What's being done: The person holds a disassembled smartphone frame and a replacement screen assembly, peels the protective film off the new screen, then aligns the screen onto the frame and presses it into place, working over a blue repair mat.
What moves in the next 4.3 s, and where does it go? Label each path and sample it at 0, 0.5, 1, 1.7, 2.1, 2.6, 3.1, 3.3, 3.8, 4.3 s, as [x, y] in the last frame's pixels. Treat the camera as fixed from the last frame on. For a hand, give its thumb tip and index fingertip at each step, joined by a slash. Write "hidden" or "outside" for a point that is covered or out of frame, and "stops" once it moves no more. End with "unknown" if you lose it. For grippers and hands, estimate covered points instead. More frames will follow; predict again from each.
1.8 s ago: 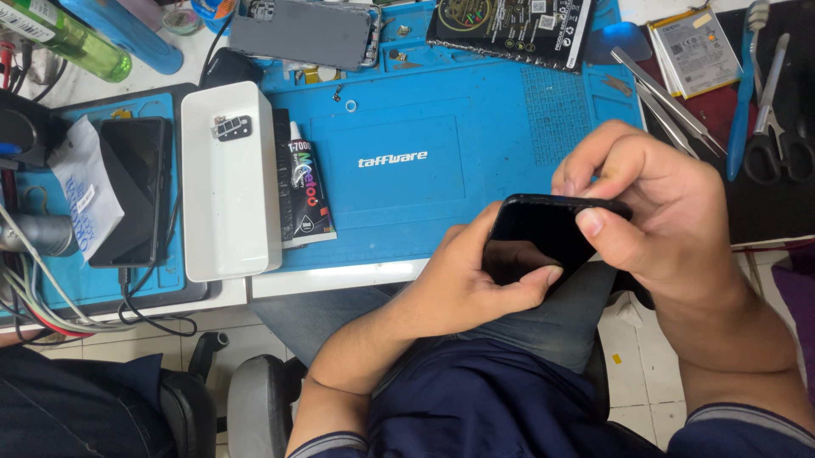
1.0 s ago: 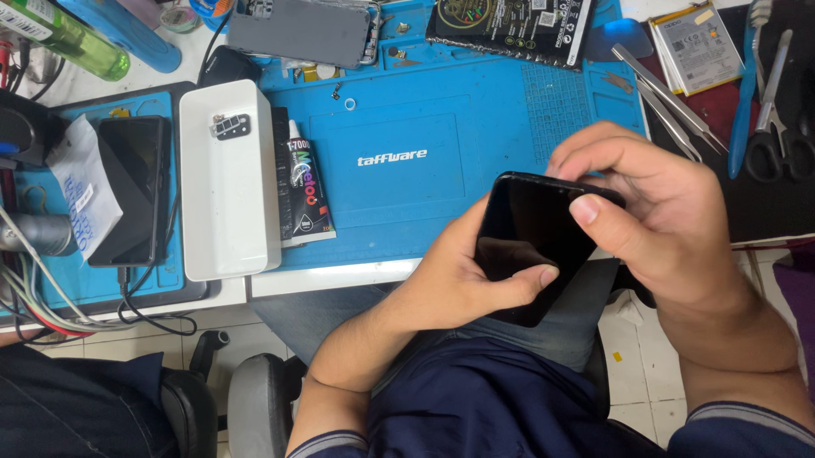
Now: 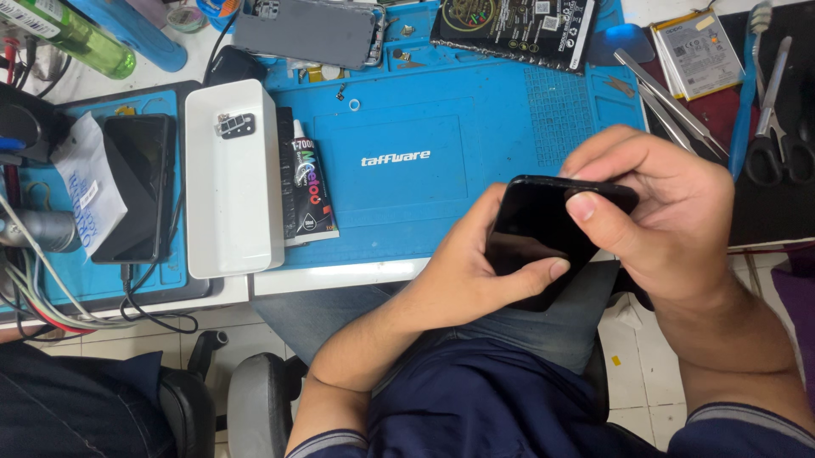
black smartphone with open back: [548, 237] [551, 229] [557, 212] [538, 188] [531, 237] [536, 249] [533, 248] [539, 206] [486, 234] [520, 259]
straight metal tweezers: [671, 102] [671, 102] [671, 102] [671, 102] [671, 102] [671, 102] [671, 102] [671, 102] [658, 92] [765, 60]
left hand: [555, 271]/[545, 202] [562, 272]/[536, 185] [563, 276]/[539, 193] [515, 204]/[504, 172] [519, 210]/[517, 187] [523, 216]/[529, 191] [527, 217]/[528, 189] [524, 223]/[519, 186] [470, 208]/[469, 174] [502, 227]/[505, 200]
right hand: [578, 199]/[580, 184] [584, 192]/[583, 176] [587, 200]/[589, 181] [551, 184]/[556, 171] [562, 202]/[567, 181] [569, 208]/[570, 191] [566, 206]/[567, 194] [555, 201]/[560, 186] [672, 108]/[683, 76] [758, 55]/[772, 22]

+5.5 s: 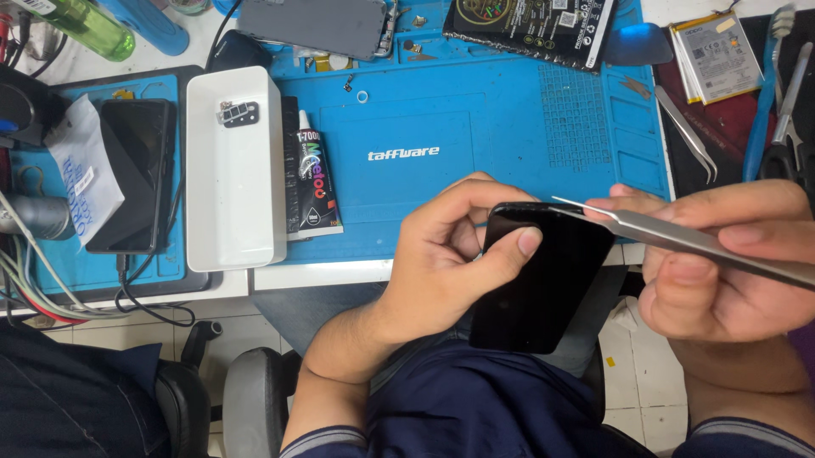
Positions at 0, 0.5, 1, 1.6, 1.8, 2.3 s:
black smartphone with open back: [540, 275] [529, 267] [523, 260] [495, 218] [492, 232] [503, 159]
straight metal tweezers: [700, 243] [764, 131] [732, 86] [729, 103] stops
left hand: [529, 242]/[533, 217] [506, 222]/[508, 199] [501, 208]/[504, 182] [449, 208]/[452, 183] [442, 219]/[444, 195] [418, 141]/[427, 118]
right hand: [685, 259]/[753, 203] [791, 112]/[776, 94] [715, 113]/[749, 76] [595, 294]/[511, 189] [546, 313]/[490, 185] [521, 221]/[571, 113]

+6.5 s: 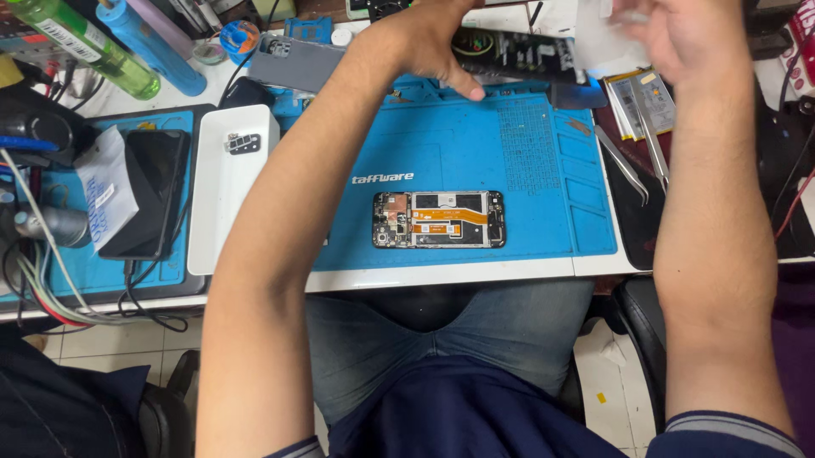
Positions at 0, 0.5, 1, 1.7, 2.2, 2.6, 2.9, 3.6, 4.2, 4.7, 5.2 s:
black printed packaging pouch: [516, 55] [479, 21] [408, 97] [429, 187] stops
translucent printed plastic film: hidden [547, 36] [540, 31] [530, 66] [522, 71] [516, 61] [525, 62] [525, 67] [534, 60] [512, 66] [502, 86]
left hand: [473, 99]/outside [479, 45]/outside [350, 19]/outside [409, 150]/[493, 151] [415, 156]/[495, 152] [402, 152]/[491, 144] [400, 151]/[487, 140] [409, 151]/[491, 142] [406, 160]/[487, 130] stops

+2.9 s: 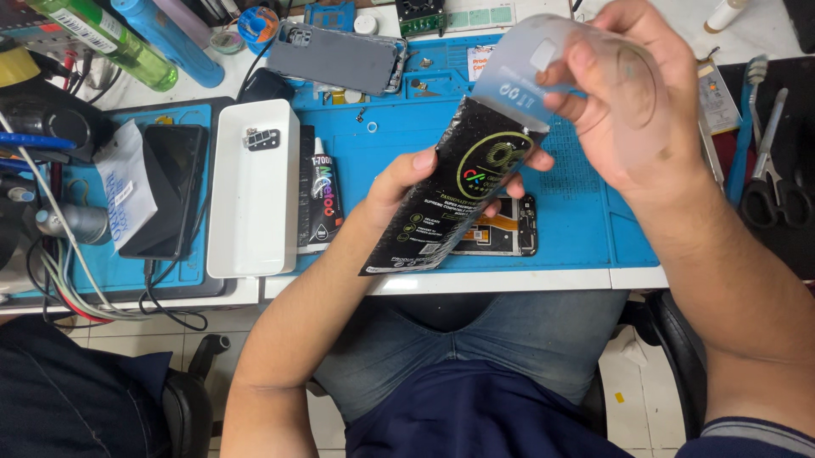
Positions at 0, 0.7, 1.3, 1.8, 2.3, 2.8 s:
translucent printed plastic film: [567, 53] [565, 59] [578, 52] [553, 58] [540, 80] [498, 94]
left hand: [427, 152]/[519, 139] [437, 152]/[524, 141] [433, 163]/[519, 127] [438, 166]/[522, 126] [435, 162]/[520, 122] [436, 162]/[518, 118]
right hand: [588, 58]/[596, 35] [612, 44]/[578, 73] [569, 88]/[565, 88] [627, 57]/[608, 20] [564, 92]/[583, 27] [557, 97]/[568, 62]

